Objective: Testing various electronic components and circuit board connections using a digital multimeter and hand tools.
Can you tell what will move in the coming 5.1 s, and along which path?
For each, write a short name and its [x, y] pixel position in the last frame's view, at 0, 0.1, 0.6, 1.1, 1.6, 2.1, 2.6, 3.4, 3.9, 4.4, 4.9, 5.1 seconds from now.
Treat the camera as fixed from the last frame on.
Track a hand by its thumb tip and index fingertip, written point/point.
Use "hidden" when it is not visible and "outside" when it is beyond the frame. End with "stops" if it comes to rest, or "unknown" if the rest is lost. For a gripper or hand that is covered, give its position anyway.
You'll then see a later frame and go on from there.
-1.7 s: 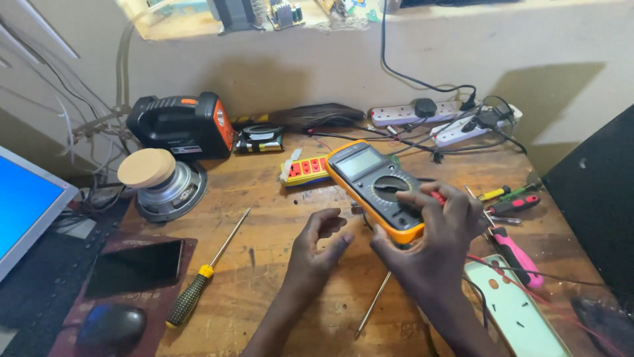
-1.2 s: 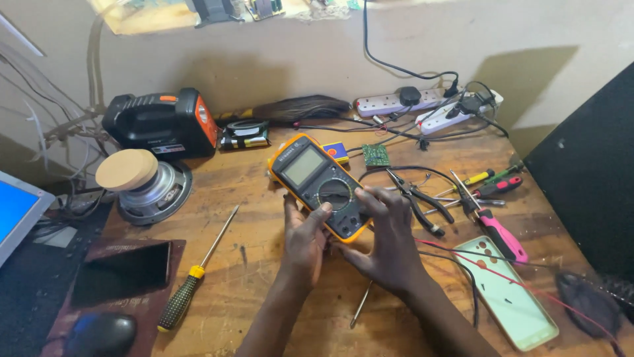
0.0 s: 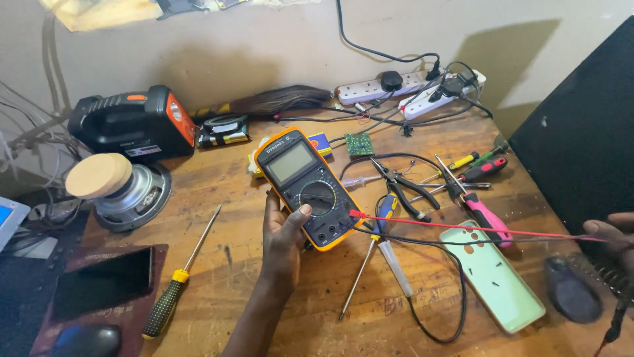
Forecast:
orange and black digital multimeter: [308, 188] [305, 187] [302, 192] [268, 199] [256, 212] stops
red and black test leads with clips: [485, 234] [478, 233] [473, 221] [435, 201] [325, 201] [356, 216] [379, 223] [391, 278] stops
soldering iron stand with coil spring: [580, 286] [580, 286] [516, 250] [473, 235] [337, 245] [334, 241] [345, 245] [328, 207] [442, 229] [541, 221] [525, 221] [516, 223]
left hand: [305, 206]/[292, 177] [304, 206]/[292, 179] [294, 204]/[294, 179] [257, 205]/[265, 187] [243, 217]/[228, 194] [340, 242]/[340, 213] [338, 234]/[355, 215] [322, 201]/[325, 178] [430, 230]/[446, 196] [433, 233]/[435, 184] [379, 233]/[387, 210] [359, 251]/[366, 228]
right hand: [581, 218]/[587, 220] [575, 222]/[579, 228] [548, 164]/[539, 198] [500, 129]/[505, 186] [327, 173]/[328, 193] [331, 194]/[326, 190] [363, 209]/[355, 206] [413, 241]/[388, 217] [430, 222]/[426, 199] [523, 205]/[541, 197] [517, 228]/[528, 234] [471, 236]/[472, 243]

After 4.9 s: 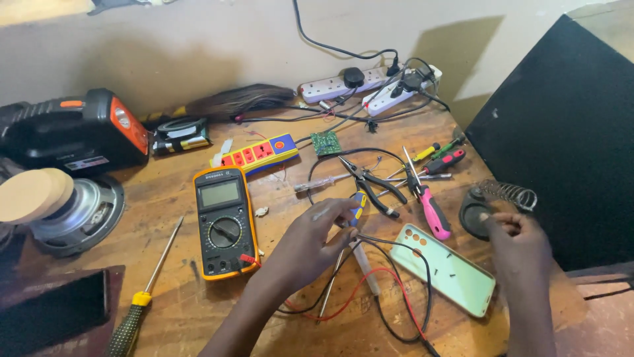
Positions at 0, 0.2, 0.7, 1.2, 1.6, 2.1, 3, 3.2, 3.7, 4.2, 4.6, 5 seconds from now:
red and black test leads with clips: [367, 278] [367, 278] [351, 264] [292, 213] [225, 187] [255, 128] [245, 147] [263, 148] [305, 232] [316, 272] [311, 266] [298, 245]
soldering iron stand with coil spring: [487, 208] [474, 216] stops
left hand: [354, 232]/[360, 208] [334, 251]/[341, 228] [340, 294]/[344, 255] [254, 209]/[262, 202] [148, 195]/[155, 188] [206, 206]/[217, 192] [118, 209]/[133, 209] [129, 234]/[153, 233] [235, 210]/[182, 186] [237, 210]/[195, 187] [231, 210]/[170, 189] [223, 208]/[167, 187]
right hand: [481, 216]/[491, 220] [440, 226]/[442, 234] [378, 228]/[371, 224] [345, 234]/[325, 213] [316, 223]/[280, 150] [336, 118]/[327, 113] [355, 108]/[355, 106] [389, 94]/[381, 106] [315, 139]/[288, 155] [310, 168]/[289, 191] [269, 167]/[257, 164] [259, 153]/[249, 146]

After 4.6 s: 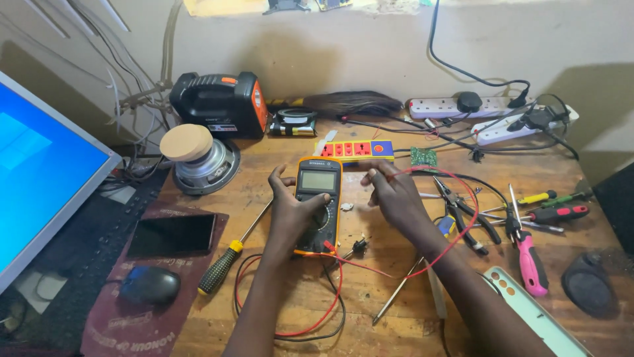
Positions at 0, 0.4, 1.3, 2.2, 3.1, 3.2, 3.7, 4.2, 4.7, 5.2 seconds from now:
orange and black digital multimeter: [318, 203] [316, 204] [323, 203] [324, 198] [318, 191] stops
red and black test leads with clips: [386, 274] [373, 251] [371, 272] [369, 264] [380, 299] [380, 300] [383, 294] [391, 297] [393, 312] [392, 308]
yellow, red and blue power strip: [356, 151] [345, 158] [363, 174] [364, 170] [355, 168] stops
left hand: [327, 199]/[282, 167] [321, 196]/[281, 166] [324, 193]/[301, 169] [320, 189]/[302, 164] [384, 211]/[381, 195] [385, 213]/[382, 198] [357, 199]/[357, 192] [362, 212]/[354, 203] [373, 222]/[363, 216] [366, 221]/[367, 222]
right hand: [370, 172]/[359, 166] [360, 156]/[351, 148] [341, 186]/[346, 182] [378, 183]/[375, 153] [387, 177]/[365, 163] [387, 179]/[367, 164] [372, 216]/[362, 205] [407, 206]/[404, 196] [392, 215]/[397, 205] [389, 213]/[376, 219]

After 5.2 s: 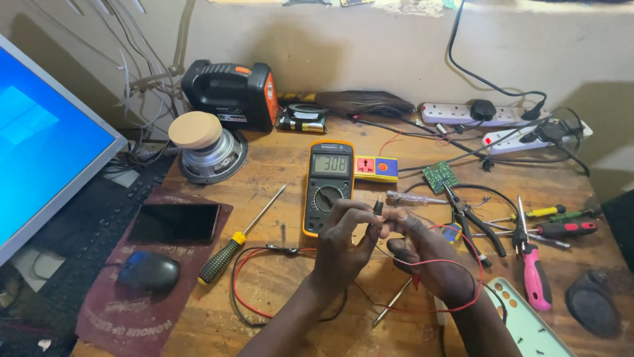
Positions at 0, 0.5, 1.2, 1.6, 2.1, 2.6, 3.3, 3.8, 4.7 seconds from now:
red and black test leads with clips: [396, 309] [400, 307] [398, 333] [398, 333] [397, 332] [395, 330] [396, 311] [395, 325] [394, 328]
small black electronic component: hidden hidden [370, 215] [369, 215] [369, 217] [368, 215] [358, 207] [361, 211] [362, 212]
left hand: [376, 220]/[377, 222] [365, 252]/[360, 239] [380, 222]/[374, 206] [380, 222]/[376, 207] [378, 223]/[377, 208] [376, 222]/[374, 206] [369, 215]/[362, 200] [370, 217]/[367, 208] [374, 221]/[369, 208]
right hand: [398, 214]/[384, 219] [411, 206]/[405, 202] [387, 226]/[388, 216] [387, 225]/[388, 214] [388, 225]/[388, 213] [388, 230]/[386, 211] [449, 188]/[409, 203] [418, 211]/[425, 190] [414, 215]/[422, 209]

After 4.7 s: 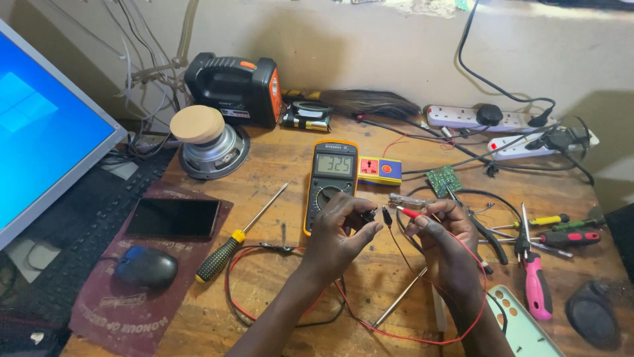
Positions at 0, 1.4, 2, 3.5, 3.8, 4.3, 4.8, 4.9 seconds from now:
red and black test leads with clips: [396, 334] [396, 333] [395, 332] [372, 335] [352, 336] [347, 333] stops
right hand: [421, 220]/[429, 214] [417, 217]/[433, 215] [415, 219]/[417, 205] [415, 221]/[405, 218] [398, 229]/[388, 225] [394, 226]/[386, 231] [402, 219]/[386, 216] [409, 214]/[406, 225]

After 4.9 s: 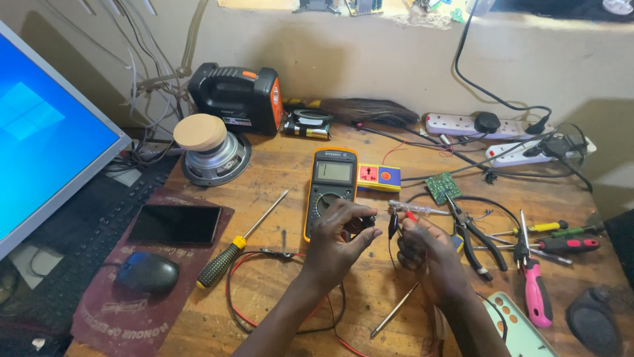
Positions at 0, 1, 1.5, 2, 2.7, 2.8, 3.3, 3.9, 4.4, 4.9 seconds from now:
right hand: [408, 220]/[405, 231] [401, 229]/[384, 248] [405, 228]/[389, 247] [405, 229]/[389, 248] [411, 225]/[386, 244] [410, 225]/[386, 245] [405, 226]/[388, 243] [395, 231]/[382, 248] [416, 222]/[409, 234] [405, 234]/[395, 227]

